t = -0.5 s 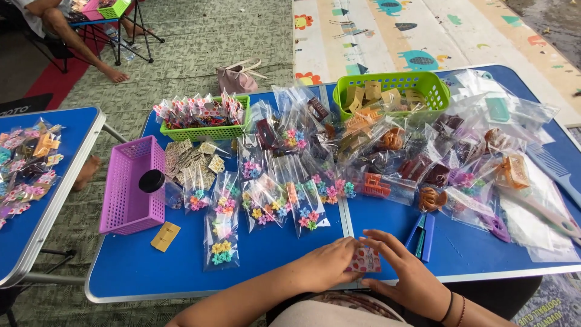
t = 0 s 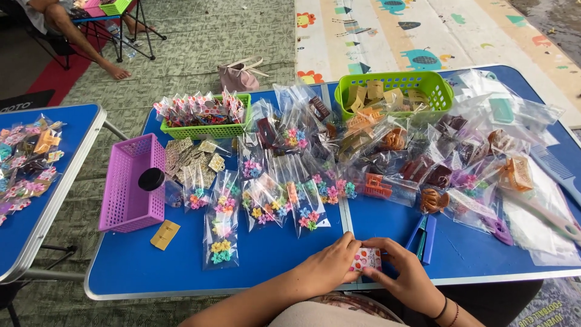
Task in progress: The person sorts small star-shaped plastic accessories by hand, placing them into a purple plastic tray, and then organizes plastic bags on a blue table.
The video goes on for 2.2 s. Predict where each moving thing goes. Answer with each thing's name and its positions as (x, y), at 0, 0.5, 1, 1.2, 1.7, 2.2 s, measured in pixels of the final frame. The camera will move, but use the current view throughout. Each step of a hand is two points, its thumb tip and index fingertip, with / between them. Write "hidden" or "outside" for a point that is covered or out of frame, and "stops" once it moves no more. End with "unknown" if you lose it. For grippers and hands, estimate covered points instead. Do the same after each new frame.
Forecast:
small packet with pink strawberry-print header card: (366, 260) (372, 254) (372, 242) (373, 238) (377, 237) (380, 237)
left hand: (361, 275)/(360, 251) (361, 265)/(368, 238) (368, 251)/(369, 230) (368, 249)/(371, 219) (366, 248)/(371, 219) (372, 250)/(372, 220)
right hand: (363, 269)/(361, 243) (367, 265)/(366, 237) (379, 257)/(371, 221) (391, 245)/(373, 214) (377, 251)/(375, 221) (378, 249)/(377, 225)

